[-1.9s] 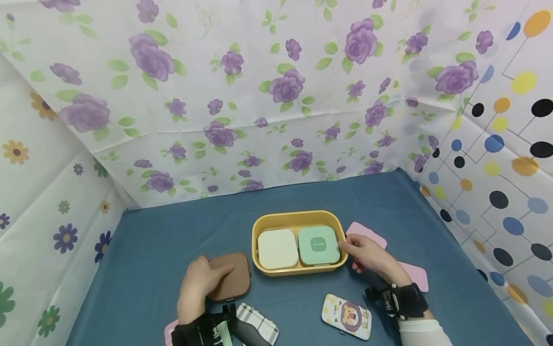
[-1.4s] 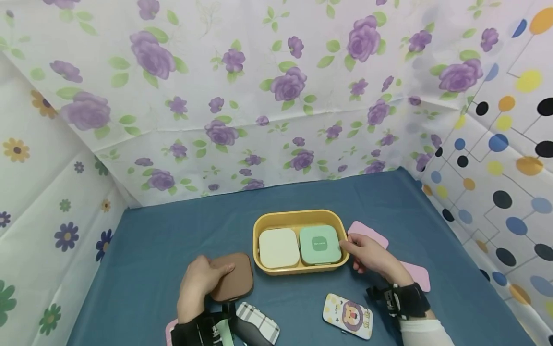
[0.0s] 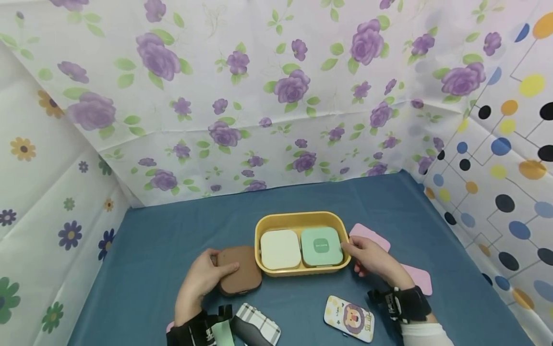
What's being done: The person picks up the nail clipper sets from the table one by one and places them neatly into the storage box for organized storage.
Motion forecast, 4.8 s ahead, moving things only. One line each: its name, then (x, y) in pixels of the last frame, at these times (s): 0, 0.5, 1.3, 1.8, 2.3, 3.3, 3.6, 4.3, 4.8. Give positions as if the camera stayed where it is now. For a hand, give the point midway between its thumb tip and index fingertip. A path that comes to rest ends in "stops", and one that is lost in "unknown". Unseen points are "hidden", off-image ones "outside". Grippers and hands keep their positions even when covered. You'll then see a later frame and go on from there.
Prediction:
brown square case: (239, 269) (233, 259) (226, 243) (243, 240) (269, 243) (306, 241) (311, 242) (316, 245) (324, 245)
left hand: (229, 255) (222, 245) (216, 232) (233, 229) (259, 231) (292, 229) (298, 230) (300, 230) (306, 230)

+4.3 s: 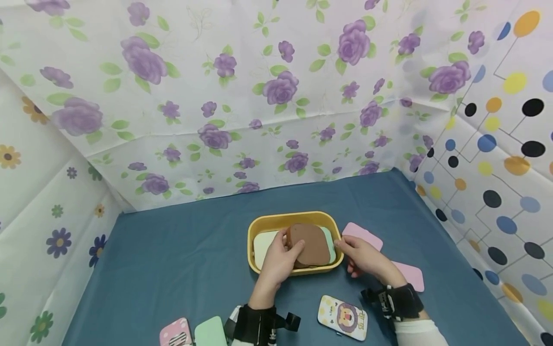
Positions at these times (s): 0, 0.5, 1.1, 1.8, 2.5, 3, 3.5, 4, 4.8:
left hand: (293, 231) (298, 230) (299, 234) (298, 235) (296, 231) (297, 231) (289, 236) (238, 260) (190, 333)

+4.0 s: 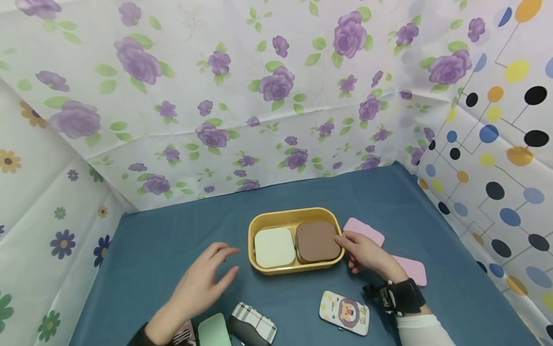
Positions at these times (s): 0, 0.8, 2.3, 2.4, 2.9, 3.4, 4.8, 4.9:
pink cartoon case: (182, 335) (181, 333) (174, 335) (173, 333) (173, 316) (191, 299) (265, 242) (269, 240)
left hand: (238, 258) (193, 330) (178, 329) (177, 327) (176, 314) (192, 297) (265, 240) (268, 238)

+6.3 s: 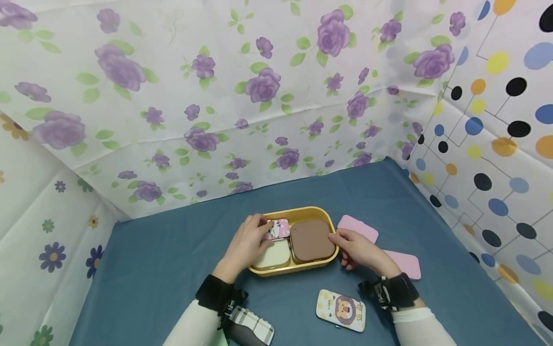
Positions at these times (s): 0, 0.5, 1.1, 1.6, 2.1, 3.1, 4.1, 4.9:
left hand: (271, 230) (272, 230) (272, 229) (270, 227) (265, 228) (254, 308) (253, 326) (253, 328)

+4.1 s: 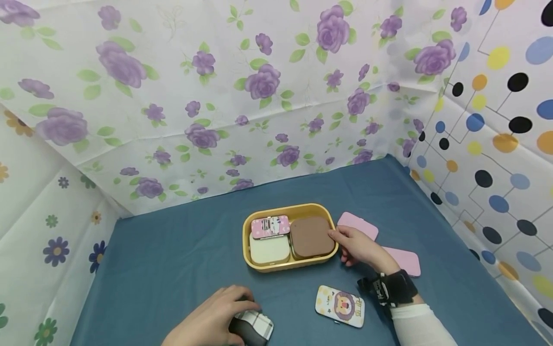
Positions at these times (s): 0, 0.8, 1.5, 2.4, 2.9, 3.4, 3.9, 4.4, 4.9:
black and white plaid case: (250, 324) (250, 325) (251, 325) (251, 326) (250, 326) (253, 325) (253, 319) (256, 312) (259, 286)
left hand: (252, 321) (253, 323) (257, 323) (251, 323) (252, 323) (256, 323) (256, 318) (260, 310) (263, 284)

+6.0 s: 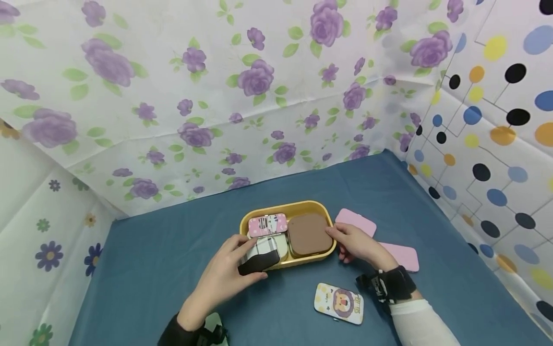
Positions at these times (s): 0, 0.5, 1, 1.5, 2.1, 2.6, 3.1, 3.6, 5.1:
black and white plaid case: (258, 254) (263, 245) (265, 244) stops
left hand: (260, 255) (264, 243) (268, 243) (269, 244) (268, 245) (269, 245) (269, 245) (269, 245) (246, 257)

